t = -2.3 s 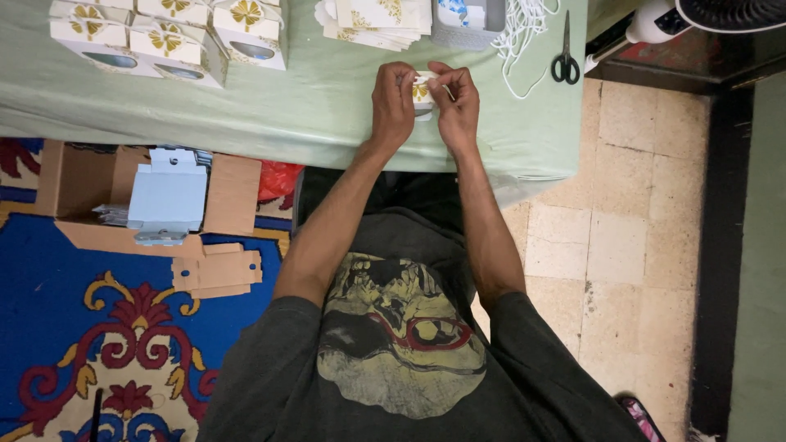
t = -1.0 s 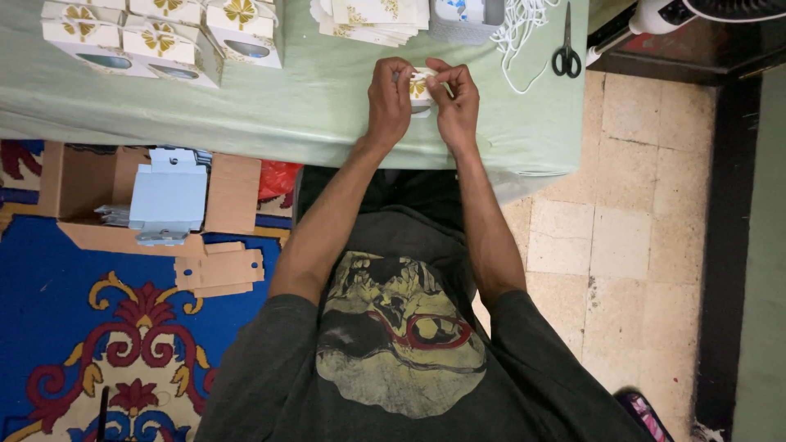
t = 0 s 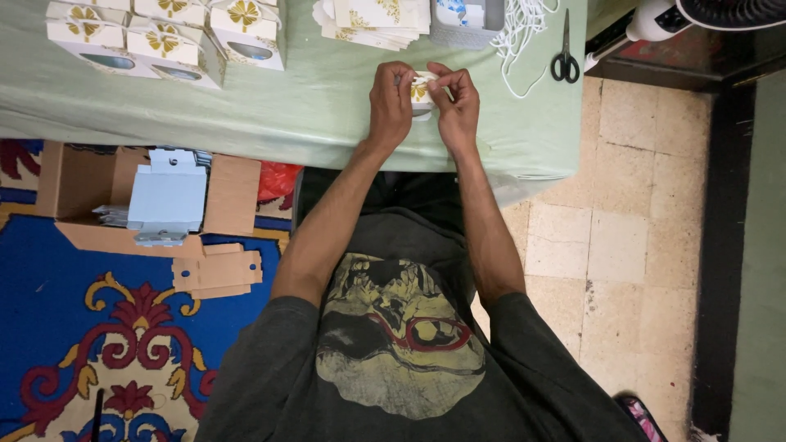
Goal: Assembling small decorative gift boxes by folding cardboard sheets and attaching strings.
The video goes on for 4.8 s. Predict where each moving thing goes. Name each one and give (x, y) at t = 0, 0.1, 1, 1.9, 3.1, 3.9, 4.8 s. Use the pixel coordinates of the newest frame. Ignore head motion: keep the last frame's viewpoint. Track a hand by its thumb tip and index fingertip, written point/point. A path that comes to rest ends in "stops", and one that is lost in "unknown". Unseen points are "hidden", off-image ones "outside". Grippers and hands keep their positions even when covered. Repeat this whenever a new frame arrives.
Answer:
left hand: (406, 74)/(409, 75) (406, 75)/(409, 75) (406, 75)/(409, 76) (404, 76)/(409, 77) (404, 76)/(407, 73) (397, 105)/(378, 65) (393, 97)/(386, 63)
right hand: (430, 82)/(437, 86) (429, 83)/(437, 87) (430, 82)/(438, 87) (431, 83)/(439, 88) (435, 80)/(439, 85) (421, 122)/(444, 70) (417, 117)/(432, 89)

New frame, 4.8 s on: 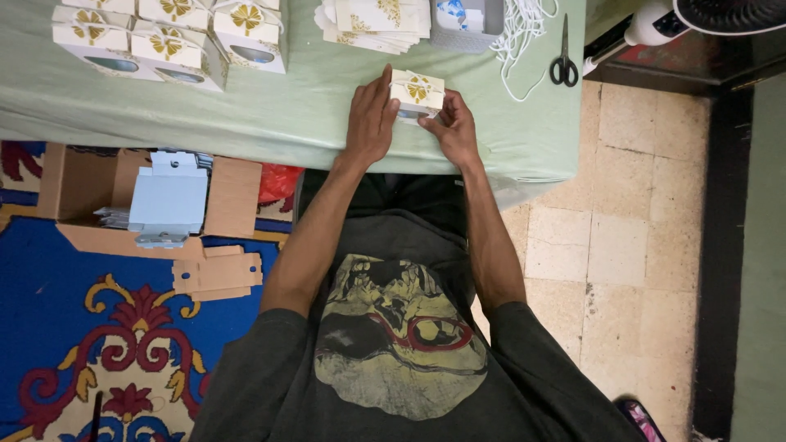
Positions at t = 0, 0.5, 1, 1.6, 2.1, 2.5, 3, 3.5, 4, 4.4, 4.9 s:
white and gold gift box with string: (416, 95) (414, 95) (411, 92) (391, 88) (324, 83) (295, 83) (272, 81) (267, 80) (260, 77) (255, 72) (251, 70)
left hand: (394, 100)/(388, 66) (388, 115)/(388, 76) (382, 106)/(386, 100) (372, 120)/(358, 94) (347, 122)/(287, 91) (318, 115)/(260, 93) (291, 112)/(252, 105) (290, 111)/(251, 103) (286, 112)/(247, 98) stops
right hand: (418, 119)/(433, 92) (419, 119)/(434, 94) (414, 117)/(431, 93) (394, 116)/(412, 88) (334, 114)/(352, 85) (312, 116)/(328, 83) (288, 111)/(305, 79) (291, 113)/(302, 89) (290, 118)/(297, 90) (289, 119)/(292, 88) (289, 118)/(287, 86)

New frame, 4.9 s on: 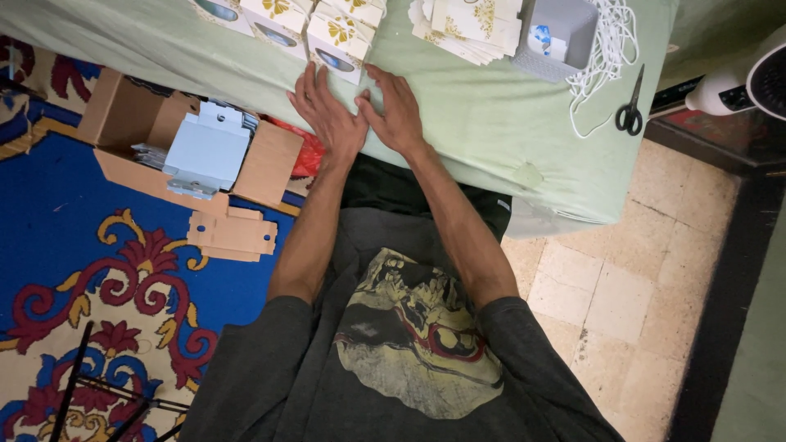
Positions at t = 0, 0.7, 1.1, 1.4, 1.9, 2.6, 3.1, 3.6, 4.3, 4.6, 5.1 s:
white and gold foldable cardboard box blank: (474, 15) (474, 15) (474, 15) (474, 15) (474, 15) (474, 15) (480, 12) (468, 16) (496, 69) (498, 73) (474, 89)
left hand: (362, 89)/(322, 66) (360, 90)/(323, 67) (359, 91)/(322, 67) (344, 95)/(322, 73) (407, 103)/(411, 100) (441, 28)/(427, 34) (438, 23)/(434, 34) (423, 35)/(422, 49) (448, 75)/(438, 87) (461, 89)/(450, 52) (480, 141)/(475, 58)
right hand: (359, 97)/(366, 66) (358, 98)/(365, 66) (358, 98)/(374, 75) (392, 76)/(392, 79) (409, 69)/(404, 73) (482, 97)/(483, 93) (484, 95)/(483, 93) (485, 93)/(485, 90) (496, 92)/(526, 80) (494, 96)/(528, 81) (494, 113)/(502, 89)

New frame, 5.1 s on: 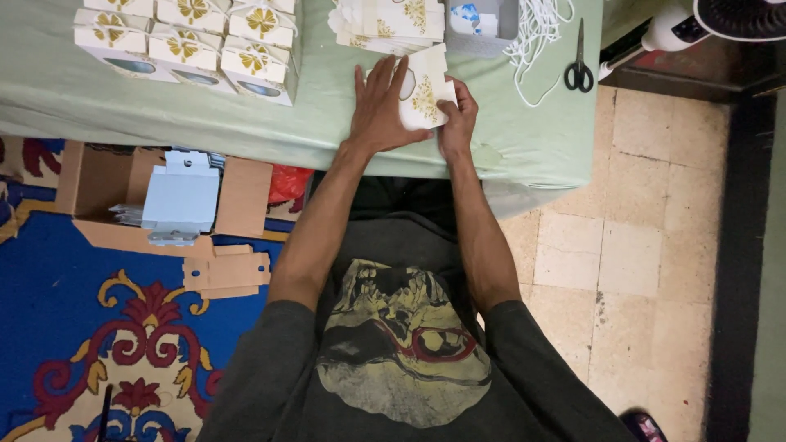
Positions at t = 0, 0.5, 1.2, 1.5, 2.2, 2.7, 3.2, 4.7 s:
white and gold foldable cardboard box blank: (411, 88) (410, 88) (403, 89) (402, 91) (400, 107) (403, 111) (408, 114) (412, 118)
left hand: (431, 136)/(404, 58) (433, 133)/(400, 57) (437, 127)/(399, 66) (435, 127)/(409, 81) (417, 145)/(401, 101) (409, 148)/(410, 123) (411, 152)/(413, 130) (401, 166)/(393, 89)
right hand: (440, 106)/(442, 81) (438, 102)/(441, 76) (440, 97)/(452, 74) (445, 113)/(450, 96) (431, 144)/(437, 124) (415, 151)/(420, 125) (412, 158)/(421, 124) (413, 156)/(416, 132)

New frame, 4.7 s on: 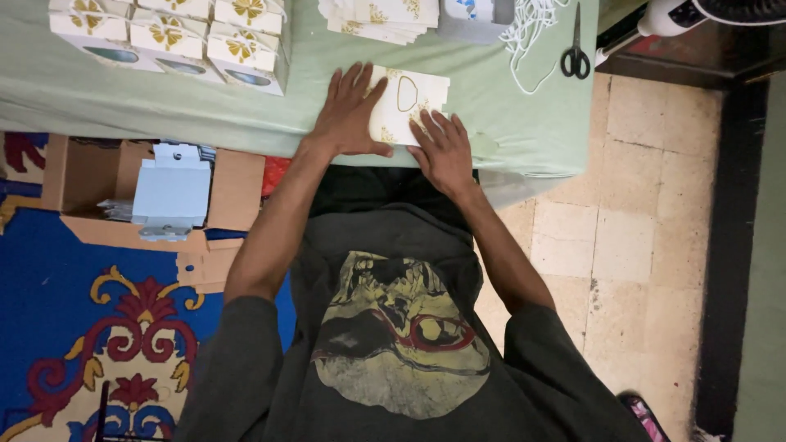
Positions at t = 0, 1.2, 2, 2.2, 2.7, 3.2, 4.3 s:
white and gold foldable cardboard box blank: (405, 107) (417, 85) (419, 85) (419, 85) (419, 85) (419, 82) (415, 79)
left hand: (395, 157)/(385, 77) (408, 103)/(370, 65) (407, 105)/(390, 70) (414, 110)/(391, 72) (418, 116)/(392, 73) (418, 117)/(393, 71) (411, 108)/(388, 73)
right hand: (407, 146)/(409, 122) (435, 108)/(469, 82) (436, 108)/(450, 84) (435, 108)/(450, 83) (436, 108)/(447, 81) (437, 109)/(448, 79) (434, 98)/(449, 69)

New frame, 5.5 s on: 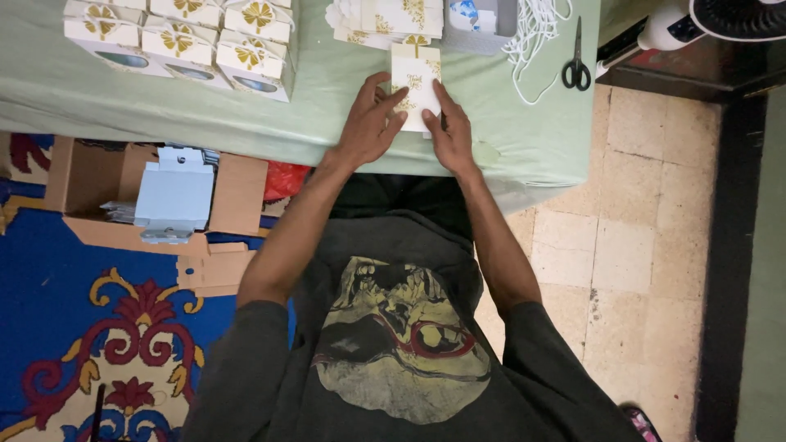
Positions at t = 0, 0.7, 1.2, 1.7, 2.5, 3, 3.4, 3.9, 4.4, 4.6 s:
left hand: (405, 113)/(404, 89) (394, 122)/(397, 81) (392, 105)/(393, 78) (398, 91)/(401, 73) (396, 105)/(385, 62) (403, 98)/(384, 59) (399, 96)/(389, 65) stops
right hand: (425, 110)/(436, 81) (428, 121)/(443, 83) (417, 126)/(438, 90) (427, 117)/(453, 78) (425, 102)/(445, 78) (423, 105)/(443, 83) (420, 105)/(443, 79) (417, 105)/(434, 85) (420, 110)/(448, 70) (421, 109)/(445, 71)

